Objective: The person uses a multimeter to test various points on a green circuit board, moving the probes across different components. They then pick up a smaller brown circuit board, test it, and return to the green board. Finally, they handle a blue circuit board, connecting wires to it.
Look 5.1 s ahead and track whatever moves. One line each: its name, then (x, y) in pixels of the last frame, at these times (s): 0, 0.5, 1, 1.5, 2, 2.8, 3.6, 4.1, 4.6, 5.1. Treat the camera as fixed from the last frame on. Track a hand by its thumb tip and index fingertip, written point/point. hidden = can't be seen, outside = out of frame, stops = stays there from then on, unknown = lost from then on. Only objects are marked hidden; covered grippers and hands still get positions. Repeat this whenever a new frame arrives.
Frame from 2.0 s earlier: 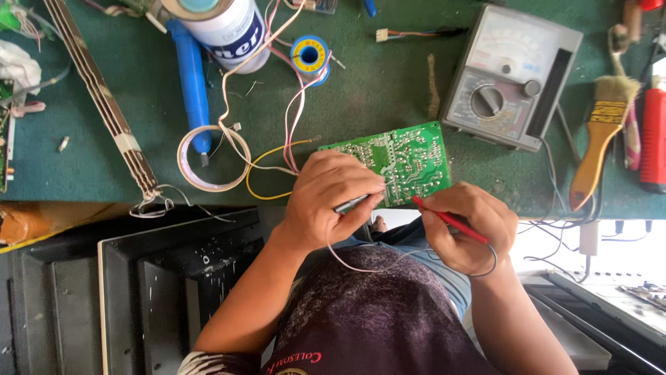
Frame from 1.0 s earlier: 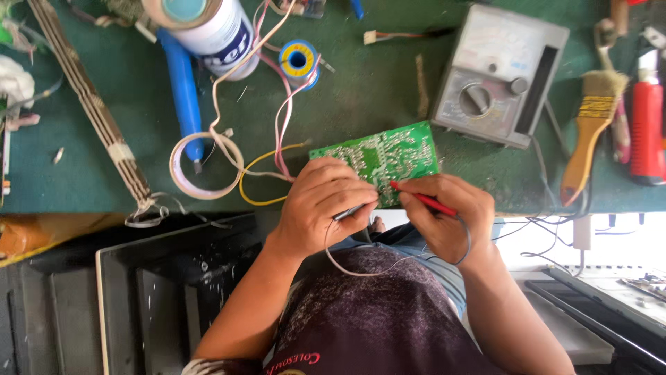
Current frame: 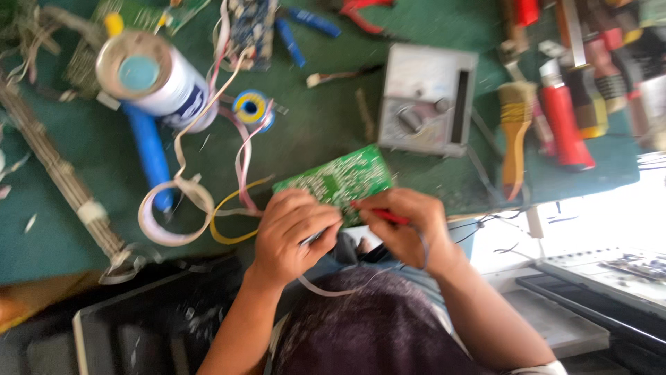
left hand: (337, 224)/(344, 219) (332, 223)/(334, 220) (333, 223)/(335, 220) (337, 222)/(339, 217) (338, 223)/(342, 216) (335, 222)/(342, 214) (334, 216)/(337, 208) (337, 218)/(342, 210) (340, 216)/(343, 208) (331, 216)/(333, 208)
right hand: (358, 212)/(355, 206) (360, 207)/(359, 199) (361, 207)/(359, 200) (361, 208)/(358, 201) (363, 208)/(359, 203) (366, 211)/(361, 204) (370, 214)/(367, 211) stops

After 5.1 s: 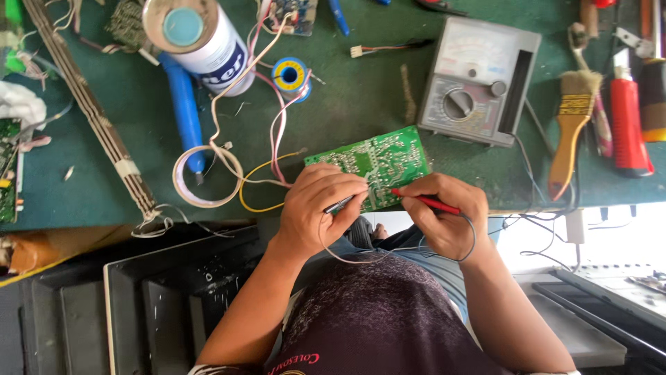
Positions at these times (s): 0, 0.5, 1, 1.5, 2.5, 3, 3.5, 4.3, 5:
red multimeter probe: (430, 202) (423, 204) (423, 204) (429, 210) (434, 215) (433, 212) (435, 205) stops
black multimeter probe: (340, 204) (340, 205) (339, 208) (341, 209) (343, 208) (347, 211) (346, 211) (350, 215) (351, 215)
left hand: (366, 195)/(368, 186) (366, 195)/(367, 188) (367, 195)/(372, 187) (367, 200)/(368, 197) (369, 203)/(372, 196) (373, 204)/(375, 198) (374, 209)/(375, 202) (378, 210)/(380, 205) (378, 210)/(380, 206)
right hand: (404, 199)/(402, 195) (398, 199)/(398, 197) (397, 200)/(396, 198) (402, 206)/(404, 206) (405, 208)/(407, 212) (408, 207)/(409, 212) (409, 200)/(409, 200) stops

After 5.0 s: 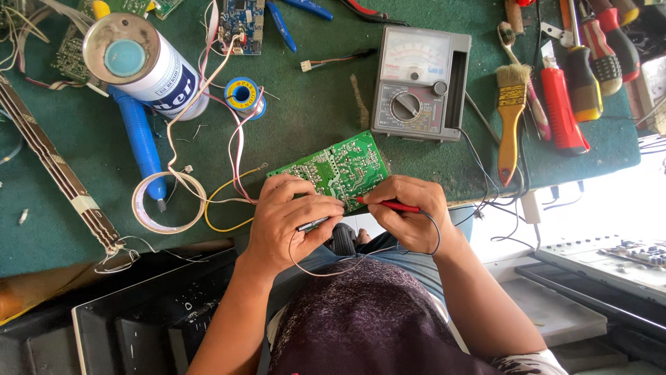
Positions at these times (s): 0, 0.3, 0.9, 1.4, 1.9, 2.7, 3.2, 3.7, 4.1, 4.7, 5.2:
green circuit board with brown component side: (331, 175) (328, 177) (327, 178) (329, 176) (329, 176) (328, 176) (329, 176) (326, 180) (321, 156) (327, 176) (326, 174)
red multimeter probe: (391, 205) (388, 207) (386, 206) (385, 206) (384, 205) (420, 201) (426, 200) (419, 193) (417, 122) (419, 184) (418, 212)
black multimeter probe: (313, 224) (307, 224) (307, 224) (308, 224) (308, 223) (306, 220) (306, 220) (285, 207) (227, 125) (301, 200) (334, 230)
left hand: (339, 216)/(341, 211) (334, 218)/(335, 213) (333, 218)/(334, 212) (334, 217)/(335, 213) (334, 217)/(334, 214) (332, 213)/(334, 208) (335, 211)/(337, 203) (307, 191)/(309, 180) (244, 118)/(249, 104) (323, 190)/(325, 178) (358, 217)/(357, 208)
right hand: (368, 201)/(367, 204) (365, 204)/(364, 204) (363, 203)/(361, 203) (361, 204)/(358, 202) (360, 204)/(358, 204) (397, 194)/(401, 193) (402, 195)/(409, 192) (387, 183)/(393, 178) (379, 133)/(389, 112) (382, 185)/(393, 170) (392, 206)/(395, 200)

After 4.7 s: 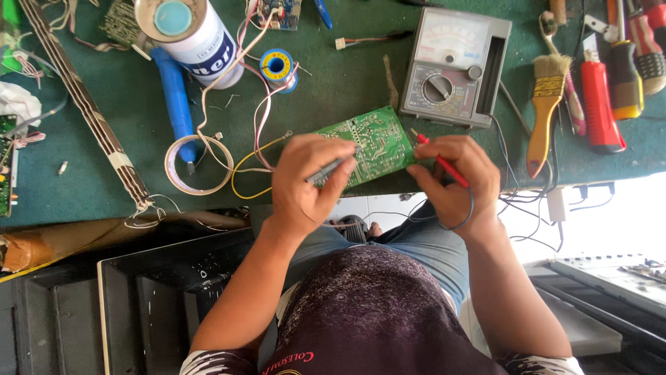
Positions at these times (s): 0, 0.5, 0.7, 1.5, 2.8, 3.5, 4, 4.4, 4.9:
red multimeter probe: (445, 165) (442, 193) (440, 193) (439, 185) (439, 184) (444, 185) (440, 256) (383, 247) hidden
black multimeter probe: (328, 169) (356, 203) (358, 203) (360, 202) (360, 202) (359, 204) (403, 241) hidden hidden
left hand: (351, 161)/(353, 149) (381, 192)/(382, 183) (381, 191)/(382, 182) (382, 190)/(385, 181) (384, 189)/(389, 180) (386, 191)/(392, 182) (376, 258)/(396, 249) (343, 203)/(322, 149) (340, 198)/(317, 133)
right hand: (408, 164)/(420, 149) (416, 186)/(419, 180) (418, 186)/(420, 183) (417, 172)/(418, 175) (419, 172)/(419, 176) (423, 175)/(423, 176) (427, 255)/(428, 250) (430, 248)/(416, 236) (518, 87)/(516, 55)

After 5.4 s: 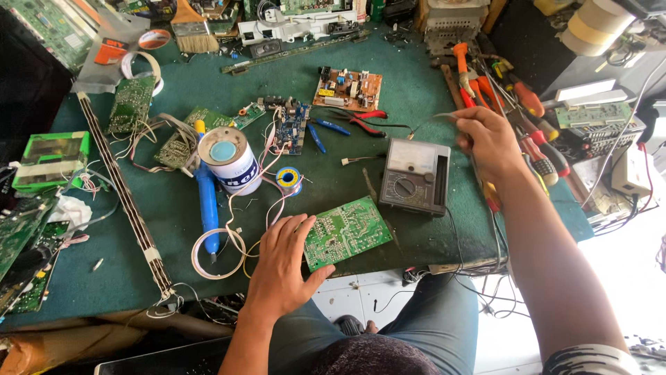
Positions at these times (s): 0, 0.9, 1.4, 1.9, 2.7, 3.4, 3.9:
green circuit board with brown component side: (344, 233) (345, 233) (339, 233) (346, 232) (346, 232) (357, 223) (293, 217)
black power cable with white connector: (429, 121) (406, 120) (412, 138) (395, 192) outside (457, 287) (443, 255)
left hand: (332, 265)/(313, 220) (332, 265)/(313, 221) (336, 270)/(310, 217) (355, 209)/(350, 208) (454, 355)/(449, 358) (362, 257)/(349, 192) (267, 227)/(301, 187)
right hand: (462, 122)/(453, 121) (403, 109)/(418, 113) (439, 116)/(432, 126) (446, 170)/(439, 163) outside/(489, 340) (462, 303)/(463, 286) (442, 261)/(443, 251)

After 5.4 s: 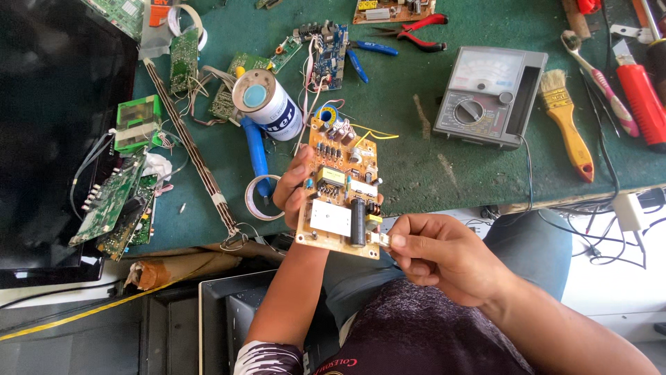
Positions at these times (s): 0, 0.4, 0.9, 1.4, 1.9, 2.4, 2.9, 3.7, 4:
green circuit board with brown component side: (341, 190) (344, 196) (354, 191) (358, 190) (322, 151) (386, 166) (432, 157) (422, 164) (422, 164)
gray analog multimeter: (489, 96) (489, 96) (489, 96) (489, 96) (491, 88) (488, 42) stops
black power cable with white connector: (383, 240) (387, 245) (393, 234) (393, 227) (364, 227) (429, 227) (461, 215) (479, 213) (486, 209)
left hand: (381, 196)/(295, 187) (361, 206)/(304, 208) (353, 222)/(320, 196) (360, 207)/(322, 170) (325, 203)/(303, 100) (381, 207)/(386, 115) (427, 195)/(443, 112) (353, 183)/(351, 184) (366, 198)/(358, 181)
right hand: (394, 243)/(401, 254) (398, 245)/(395, 256) (403, 237)/(405, 244) (397, 226)/(400, 237) (465, 163)/(477, 137) (486, 100)/(493, 76) (486, 142)/(493, 127) (456, 221)/(464, 238) (486, 235)/(498, 230)

